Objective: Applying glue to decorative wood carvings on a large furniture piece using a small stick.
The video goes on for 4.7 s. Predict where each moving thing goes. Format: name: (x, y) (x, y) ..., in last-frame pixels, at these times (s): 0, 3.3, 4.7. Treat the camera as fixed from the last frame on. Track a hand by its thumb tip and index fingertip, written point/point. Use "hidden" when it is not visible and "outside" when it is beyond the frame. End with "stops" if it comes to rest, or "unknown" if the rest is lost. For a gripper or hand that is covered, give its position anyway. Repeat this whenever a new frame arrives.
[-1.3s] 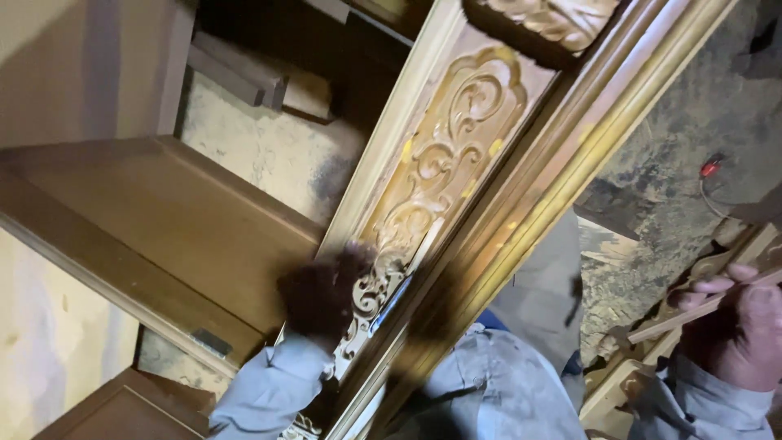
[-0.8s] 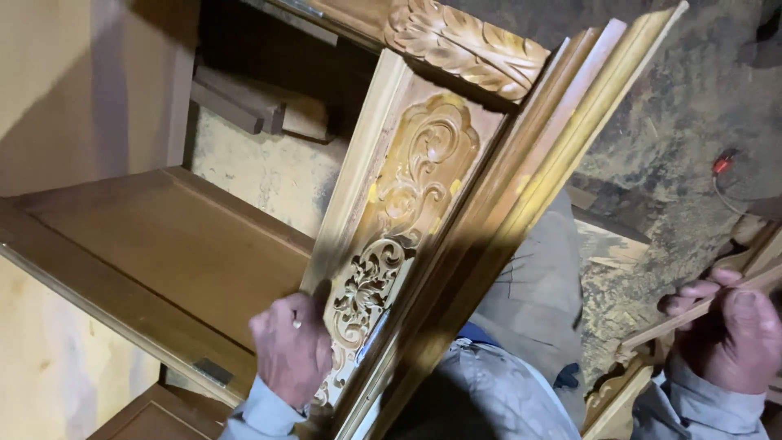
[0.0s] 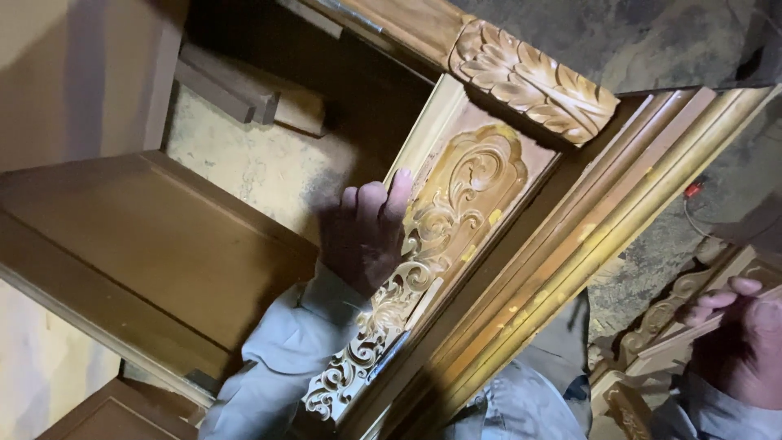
small wooden stick with yellow glue tip: (709, 324) (674, 360) (527, 380)
left hand: (391, 207)/(403, 174) (364, 311)/(357, 317) outside/(501, 409)
right hand: (756, 299)/(737, 285) (760, 354)/(734, 322) (541, 434)/(525, 392)

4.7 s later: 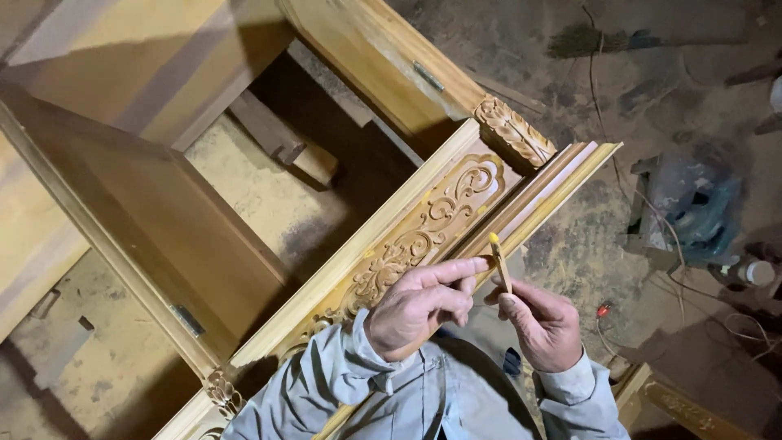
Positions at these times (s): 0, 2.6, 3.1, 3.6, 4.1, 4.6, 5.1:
small wooden stick with yellow glue tip: (501, 265) hidden hidden (498, 112) (404, 182) (385, 206) (388, 201)
left hand: (463, 304)/(488, 265) (362, 301)/(341, 295) (384, 300)/(352, 288) (376, 299)/(343, 288) (387, 247)/(351, 221) (403, 250)/(362, 223) (410, 254)/(369, 225)

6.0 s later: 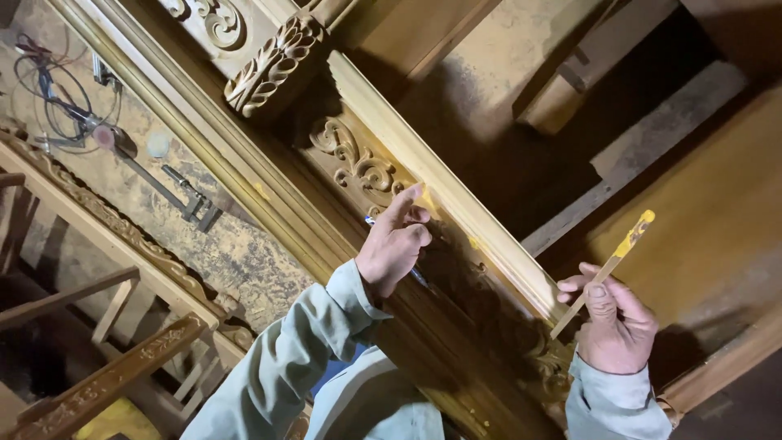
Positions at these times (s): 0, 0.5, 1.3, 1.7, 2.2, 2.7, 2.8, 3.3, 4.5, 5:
small wooden stick with yellow glue tip: (604, 273) (608, 276) (609, 278) (592, 279) (524, 272) (512, 269) (513, 269) (562, 242) (563, 248) (562, 253)
left hand: (421, 238)/(425, 189) (428, 244)/(425, 183) (436, 245)/(417, 185) (443, 259)/(434, 199) (482, 313)/(514, 242) (464, 303)/(492, 247) (457, 298)/(486, 247) (385, 189)/(374, 139) (381, 197)/(386, 144) (375, 192)/(373, 169)
right hand: (595, 289)/(584, 269) (596, 293)/(585, 274) (598, 300)/(588, 274) (576, 301)/(570, 283) (519, 320)/(505, 293) (516, 316)/(511, 290) (523, 309)/(518, 286) (552, 278)/(543, 261) (554, 282)/(544, 261) (555, 284)/(545, 268)

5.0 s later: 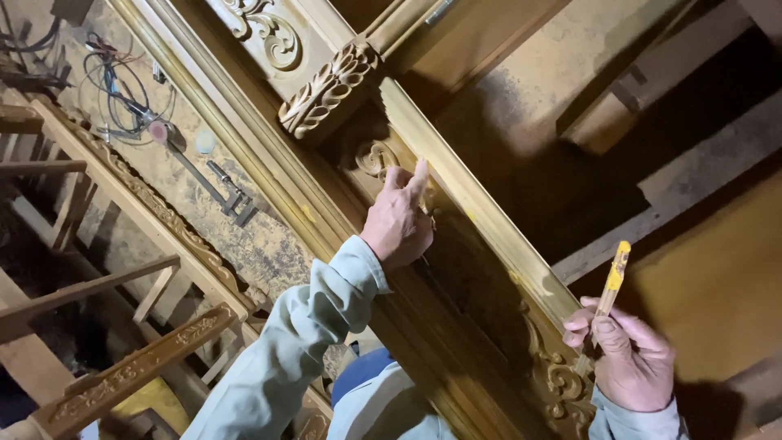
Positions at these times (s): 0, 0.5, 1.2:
small wooden stick with yellow glue tip: (608, 293) (626, 292) (620, 290)
left hand: (416, 212)/(414, 188) (412, 181)/(390, 115) (387, 167)/(399, 134)

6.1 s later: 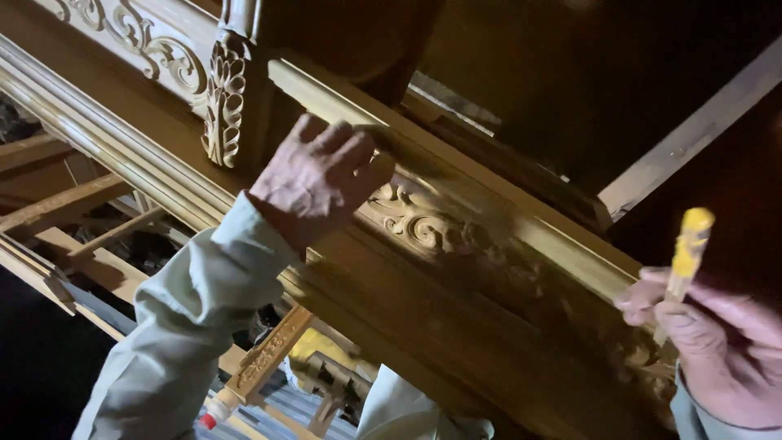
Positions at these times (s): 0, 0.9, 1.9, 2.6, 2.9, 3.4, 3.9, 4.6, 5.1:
small wooden stick with yellow glue tip: (682, 269) (608, 248) (670, 260) (674, 272) (684, 269) (686, 277) (667, 272) (643, 258) (620, 255)
left hand: (374, 182)/(391, 166) (529, 296)/(597, 234) (343, 252)/(363, 233) (373, 268)/(372, 240) (315, 261)/(315, 201) (305, 224)/(311, 199) (317, 216)/(328, 201) (424, 291)/(423, 260) (416, 293)/(431, 262)
right hand: (677, 306)/(641, 286) (625, 308)/(622, 274) (668, 308)/(648, 278) (679, 316)/(648, 277) (677, 303)/(648, 291) (686, 307)/(655, 292) (679, 334)/(648, 290) (651, 312)/(637, 285) (644, 315)/(627, 278)

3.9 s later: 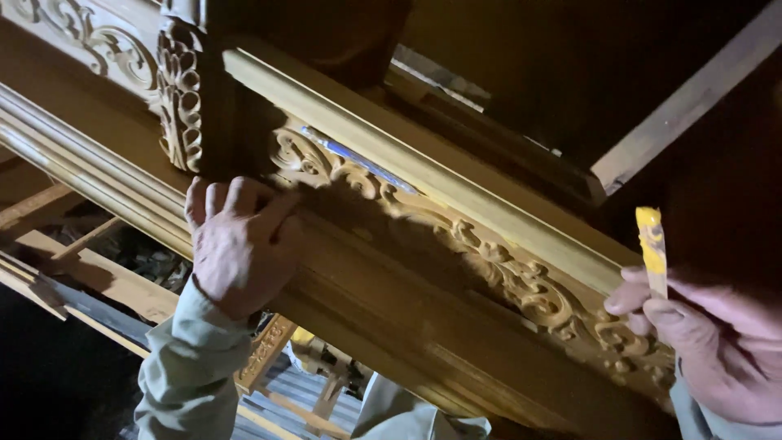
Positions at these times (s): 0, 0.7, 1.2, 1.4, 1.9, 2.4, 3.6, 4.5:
small wooden stick with yellow glue tip: (655, 259) (629, 248) (606, 241) (600, 244) (593, 243) (613, 240) (562, 286) (540, 275)
left hand: (284, 220)/(296, 202) (403, 292)/(400, 259) (394, 295)/(408, 261) (394, 281)/(395, 266) (479, 338)/(479, 339) (523, 408)/(531, 373) (470, 384)/(521, 290) (401, 357)/(494, 306)
right hand: (666, 323)/(635, 278) (637, 305)/(623, 277) (632, 303)/(613, 266) (623, 314)/(629, 262) (636, 291)/(595, 271) (656, 290)/(621, 260) (593, 348)/(593, 316) (595, 326)/(585, 315)

